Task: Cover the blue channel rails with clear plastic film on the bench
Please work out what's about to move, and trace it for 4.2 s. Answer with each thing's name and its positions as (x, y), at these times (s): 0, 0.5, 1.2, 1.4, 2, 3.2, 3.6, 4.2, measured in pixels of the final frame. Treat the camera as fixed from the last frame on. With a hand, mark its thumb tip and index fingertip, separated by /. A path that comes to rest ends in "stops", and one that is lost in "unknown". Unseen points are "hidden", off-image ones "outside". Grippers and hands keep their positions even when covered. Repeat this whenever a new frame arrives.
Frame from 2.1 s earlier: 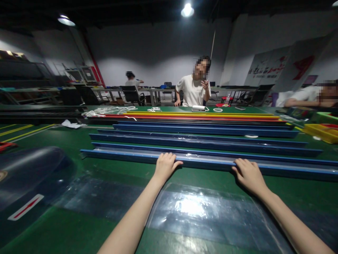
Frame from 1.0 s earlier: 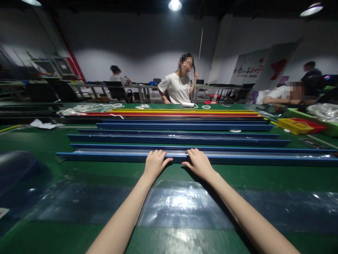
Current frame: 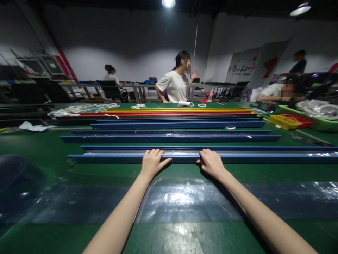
blue channel rail lined with film: (193, 155) (206, 155) (210, 156) (209, 156) (201, 156) stops
left hand: (170, 159)/(165, 154) (169, 157)/(163, 155) (170, 158)/(161, 159) (170, 158)/(161, 159) (170, 158)/(162, 159) (149, 159)/(141, 158) (148, 158)/(138, 160) (148, 158)/(138, 160)
right hand: (199, 159)/(201, 159) (215, 158)/(217, 159) (218, 159)/(220, 159) (216, 160)/(217, 158) (189, 159)/(191, 160) stops

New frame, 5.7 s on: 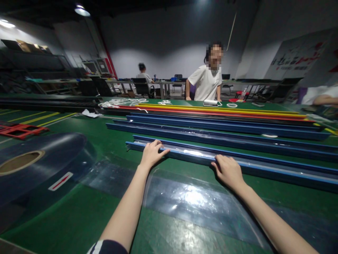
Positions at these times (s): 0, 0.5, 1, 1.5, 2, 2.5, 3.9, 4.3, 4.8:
blue channel rail lined with film: (231, 162) (231, 163) (236, 166) (244, 169) (245, 168) (241, 169) (247, 170) (250, 170) (252, 170)
left hand: (169, 150)/(165, 149) (165, 146)/(162, 151) (165, 145)/(163, 152) (163, 146)/(161, 152) (161, 145)/(158, 152) (157, 143)/(154, 150) (156, 135)/(156, 140) (180, 143)/(179, 145) (235, 160)/(226, 152)
right hand: (213, 163)/(216, 163) (215, 164)/(216, 163) (221, 166)/(220, 164) (242, 172)/(242, 167) (226, 169)/(226, 168) (195, 166)/(197, 163) (197, 160)/(194, 153) (267, 167)/(263, 162) (292, 171)/(289, 165)

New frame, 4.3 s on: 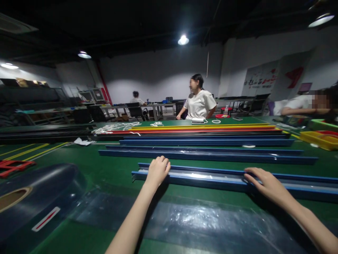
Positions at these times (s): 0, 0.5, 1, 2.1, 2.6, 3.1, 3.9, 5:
blue channel rail lined with film: (237, 182) (244, 182) (234, 182) (197, 166) (198, 161) (198, 156) (202, 156) (202, 156)
blue channel rail: (203, 143) (203, 143) (203, 143) (203, 143) (203, 143) (203, 143) (204, 141) (211, 134)
left hand: (170, 163)/(169, 165) (219, 174)/(212, 167) (196, 172)/(191, 170) (144, 161)/(148, 158) (146, 158)/(149, 150) (148, 154)/(150, 147) (172, 140)/(174, 140) (169, 135)/(170, 136)
right hand: (246, 176)/(244, 173) (269, 178)/(268, 173) (249, 176)/(251, 176) (228, 167)/(226, 157) (228, 160)/(228, 154) (223, 157)/(221, 148) (210, 140)/(209, 140) (234, 139)/(232, 138)

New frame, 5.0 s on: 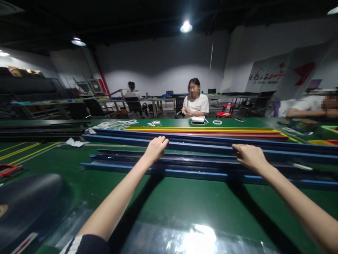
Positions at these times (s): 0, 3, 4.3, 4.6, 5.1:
blue channel rail: (211, 146) (203, 192) (201, 193) (200, 192) (195, 190)
white tape roll: (302, 167) (234, 150) (222, 153) stops
left hand: (164, 145)/(166, 145) (189, 192)/(187, 191) (190, 192)/(187, 191) (188, 192)/(186, 192) (163, 187)/(161, 188)
right hand: (236, 153)/(234, 151) (253, 157)/(245, 152) (213, 174)/(215, 164) (215, 172)/(217, 164) (233, 182)/(231, 180)

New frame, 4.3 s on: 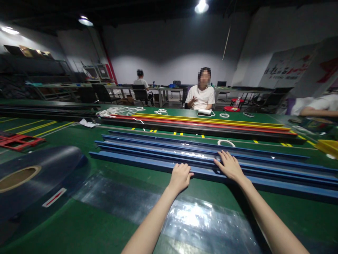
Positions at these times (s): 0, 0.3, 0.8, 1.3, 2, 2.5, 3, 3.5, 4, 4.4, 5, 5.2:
blue channel rail: (203, 174) (202, 173) (197, 170) (185, 169) (174, 170) (153, 164) (147, 164) (138, 161) (142, 161) (139, 158) stops
clear plastic film strip: hidden hidden hidden hidden hidden (186, 145) (189, 147) (186, 151) (191, 154) (195, 155) (191, 169) (192, 169)
left hand: (192, 174)/(190, 173) (191, 173)/(189, 173) (168, 167)/(166, 168) (156, 166)/(156, 163) (193, 179)/(191, 178) (170, 171)/(170, 172) (163, 169)/(164, 168) (162, 168)/(163, 167) (163, 168)/(165, 166) (180, 167)/(185, 158) (181, 168)/(189, 162) (168, 166)/(177, 156)
right hand: (215, 160)/(218, 153) (218, 159)/(220, 152) (234, 168)/(232, 167) (231, 170)/(231, 177) (208, 170)/(207, 178) (223, 159)/(222, 160) (230, 154)/(227, 149) (230, 155)/(227, 153) (235, 156)/(231, 155) (228, 158)/(224, 158) (216, 178)/(208, 172) (230, 182)/(220, 173)

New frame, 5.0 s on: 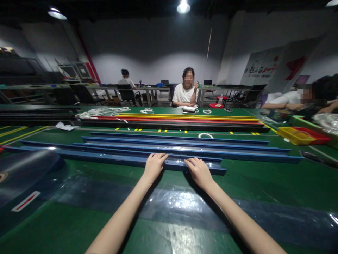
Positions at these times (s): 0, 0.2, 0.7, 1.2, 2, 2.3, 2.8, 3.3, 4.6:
clear plastic film strip: (172, 162) (172, 161) (173, 163) (174, 159) (176, 157) (176, 159) (177, 157) (182, 159) (177, 157)
left hand: (161, 161)/(169, 155) (149, 160)/(157, 150) (132, 162)/(135, 151) (179, 170)/(182, 152) (184, 167)/(189, 160) (188, 168)/(197, 160) (189, 170)/(194, 162) (201, 173)/(205, 163) (200, 172)/(204, 164)
right hand: (192, 167)/(185, 162) (204, 169)/(196, 162) (224, 167)/(220, 160) (212, 168)/(201, 156) (229, 170)/(221, 161) (230, 169)/(225, 159) (227, 170)/(224, 160) (227, 171)/(222, 161) (224, 171)/(219, 165)

